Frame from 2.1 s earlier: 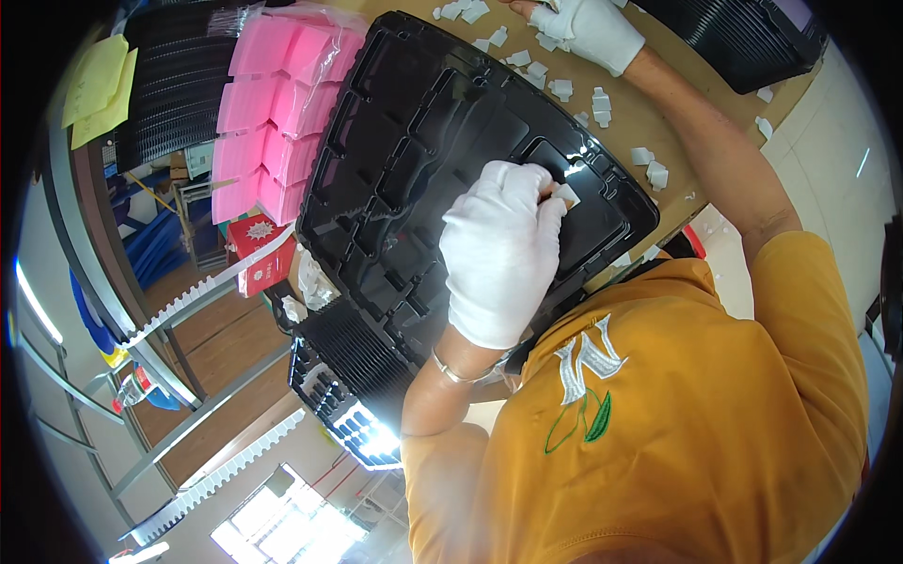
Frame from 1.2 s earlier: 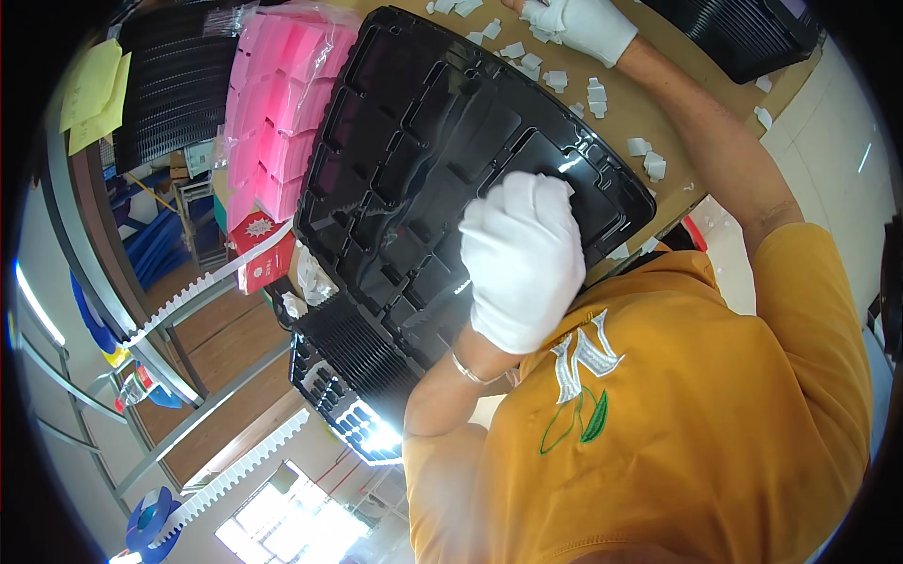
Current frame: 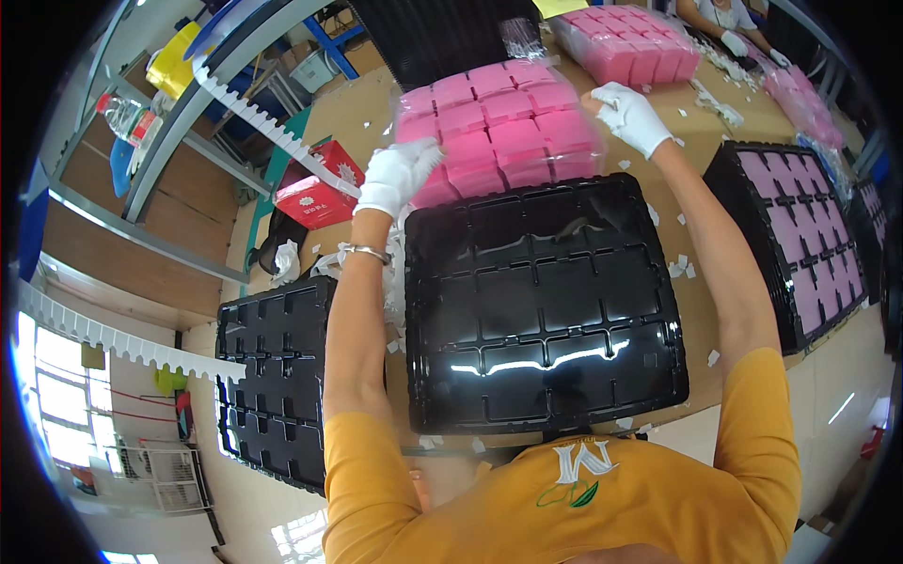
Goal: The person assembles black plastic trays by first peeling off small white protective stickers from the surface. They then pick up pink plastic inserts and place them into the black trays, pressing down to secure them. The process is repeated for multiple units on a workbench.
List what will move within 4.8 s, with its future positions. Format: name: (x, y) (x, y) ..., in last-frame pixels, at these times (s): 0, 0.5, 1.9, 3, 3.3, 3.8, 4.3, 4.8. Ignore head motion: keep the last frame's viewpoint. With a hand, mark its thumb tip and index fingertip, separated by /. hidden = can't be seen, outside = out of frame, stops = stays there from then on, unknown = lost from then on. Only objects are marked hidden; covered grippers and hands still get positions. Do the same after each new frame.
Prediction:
pink insert sheet with cross cutouts: (487, 113) (480, 111) (479, 133) (482, 132) (488, 153) (525, 288) (533, 304) (538, 305)
left hand: (441, 154)/(428, 140) (425, 142)/(411, 111) (414, 203)/(424, 174) (394, 203)/(395, 196) (400, 252)/(398, 242) (428, 399)/(434, 394) (434, 420)/(449, 411) (430, 426)/(448, 417)
right hand: (587, 107)/(587, 92) (556, 110)/(548, 82) (607, 167)/(585, 118) (592, 141)/(587, 99) (611, 185)/(609, 167) (666, 339)/(654, 338) (665, 360)/(658, 362) (671, 368)/(659, 366)

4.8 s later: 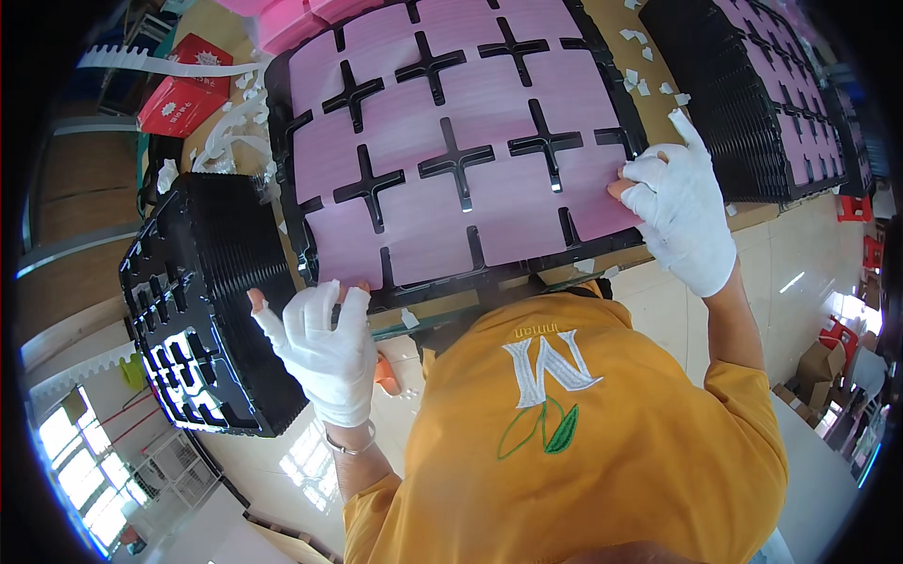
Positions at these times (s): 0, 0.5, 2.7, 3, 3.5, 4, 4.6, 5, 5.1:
left hand: (344, 311)/(358, 294) (356, 308)/(366, 294) (383, 302)/(336, 258) (397, 296)/(351, 257) (320, 171)/(284, 131) (447, 80)/(421, 35) (393, 82)/(357, 56) (326, 108)/(308, 79) (351, 110)/(329, 82)
right hand: (640, 196)/(624, 193) (661, 203)/(632, 181) (623, 233)/(616, 186) (611, 235)/(629, 171) (573, 59)/outside (514, 54)/(513, 10) (544, 43)/(556, 4) (536, 51)/(534, 7) (528, 60)/(529, 20)

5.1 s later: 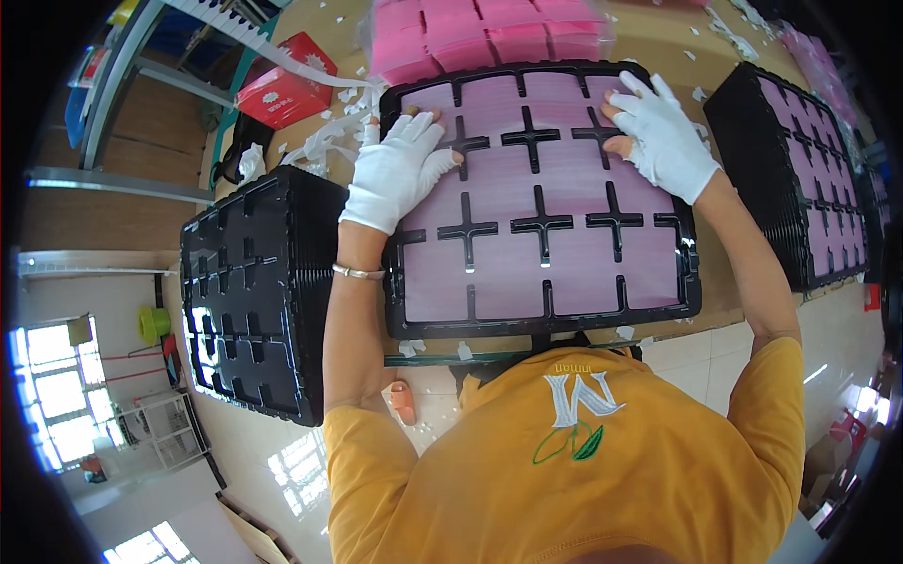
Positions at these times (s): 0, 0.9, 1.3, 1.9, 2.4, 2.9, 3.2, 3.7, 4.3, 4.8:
left hand: (452, 154)/(433, 122) (514, 150)/(490, 110) (462, 132)/(450, 113) (411, 231)/(393, 188) (449, 336)/(420, 296) (415, 297)/(398, 272) (377, 232)/(371, 221) (390, 235)/(385, 222) (399, 237)/(397, 221) (395, 238)/(395, 224)
right hand: (608, 144)/(613, 106) (561, 135)/(567, 93) (641, 96)/(640, 62) (667, 216)/(662, 151) (656, 329)/(676, 262) (691, 295)/(698, 251) (701, 193)/(694, 180) (661, 154)/(665, 123) (441, 150)/(447, 102) (429, 134)/(438, 82)

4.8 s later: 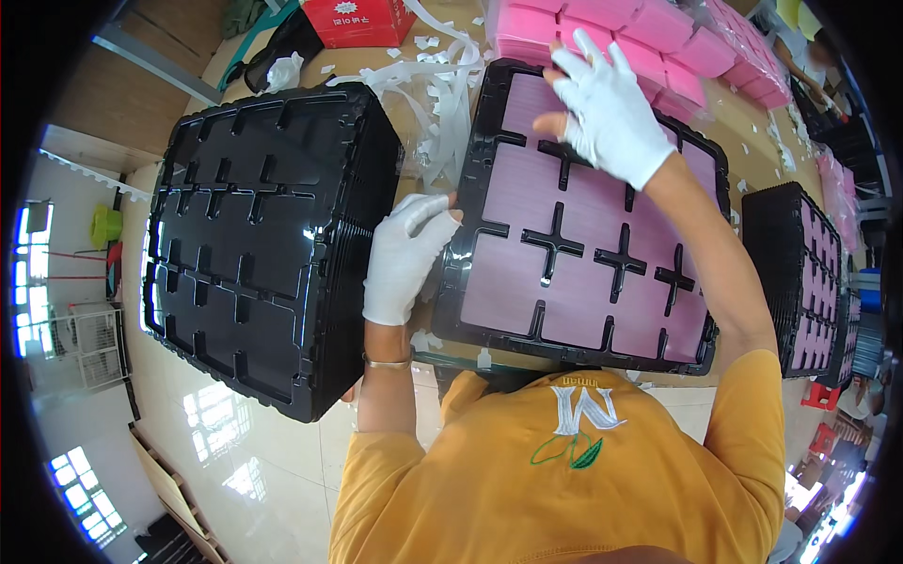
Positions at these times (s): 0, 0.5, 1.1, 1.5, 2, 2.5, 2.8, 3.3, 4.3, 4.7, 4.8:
black plastic tray: (622, 214) (609, 217) (599, 216) (606, 215) (628, 215) (684, 202) (677, 214) (624, 227) (631, 230) stops
pink insert sheet with cross cutouts: (622, 211) (610, 215) (600, 214) (607, 212) (629, 212) (684, 199) (678, 211) (624, 224) (631, 228) stops
left hand: (456, 217)/(453, 201) (437, 218)/(437, 202) (431, 209)/(425, 195) (439, 212)/(435, 191) (431, 202)/(428, 181) (419, 198)/(410, 166) (416, 212)/(409, 181) (437, 220)/(430, 199) (646, 217)/(647, 172) (641, 221)/(639, 181) (636, 222)/(639, 184)
right hand: (532, 125)/(556, 77) (586, 163)/(610, 124) (678, 197)/(698, 171) (726, 229)/(728, 214) (734, 260)/(730, 246) (785, 266)/(782, 241) (778, 273)/(776, 250) (722, 259)/(723, 249) (715, 213)/(700, 192) (711, 215)/(697, 198) (711, 218)/(696, 199)

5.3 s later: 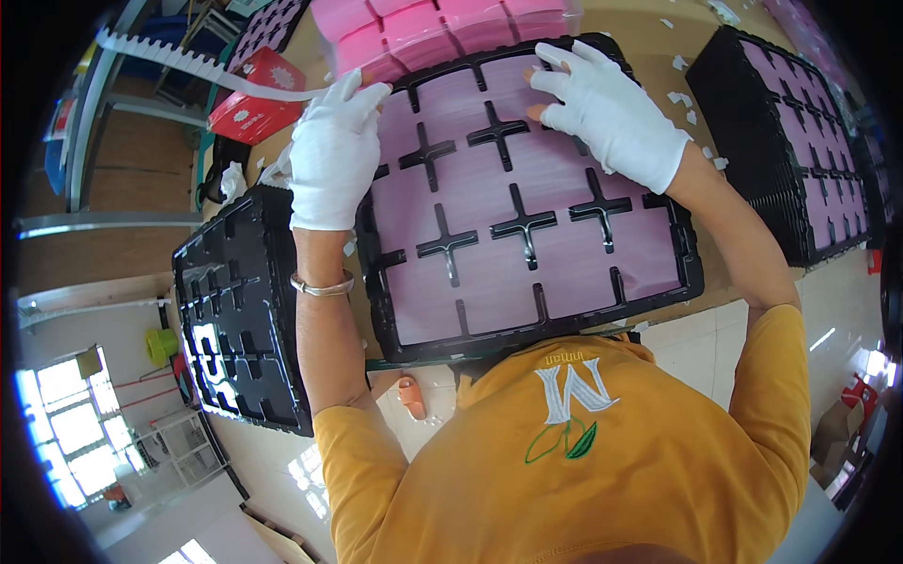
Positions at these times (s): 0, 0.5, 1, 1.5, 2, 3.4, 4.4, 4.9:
black plastic tray: (511, 182) (511, 182) (511, 182) (511, 182) (511, 182) (503, 178) (695, 109) (795, 132)
pink insert sheet with cross cutouts: (511, 179) (511, 179) (511, 179) (511, 179) (511, 179) (502, 173) (697, 107) (796, 131)
left hand: (373, 110)/(384, 89) (371, 170)/(398, 149) (372, 138)/(394, 112) (339, 134)/(346, 118) (383, 294)/(335, 265) (344, 260)/(342, 247) (449, 153)/(435, 136) (773, 147)/(757, 139)
right hand: (585, 130)/(548, 114) (520, 139)/(476, 127) (499, 89)/(459, 78) (546, 40)/(513, 25) (706, 184)/(705, 158) (633, 225)/(624, 214) (811, 145)/(800, 136) (851, 144)/(851, 156)

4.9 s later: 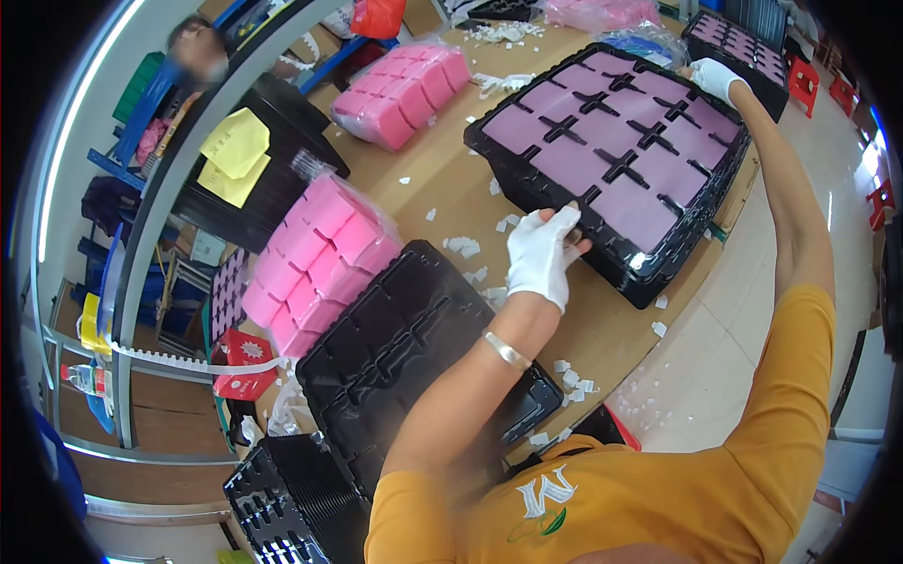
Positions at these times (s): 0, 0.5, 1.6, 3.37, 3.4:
black plastic tray: (615, 138) (614, 136) (580, 159) stops
pink insert sheet with cross cutouts: (615, 135) (613, 133) (579, 156) stops
long white notched sticker strip: (198, 365) (198, 365) (208, 364) (209, 423) (209, 422)
left hand: (573, 203)/(561, 209) (592, 208)/(581, 222) (240, 355)/(218, 361) (224, 392)/(220, 384) (223, 391)/(220, 383)
right hand: (675, 67)/(687, 76) (666, 54)/(680, 61) (385, 270)/(378, 252) (330, 358)/(329, 352) (333, 358)/(330, 351)

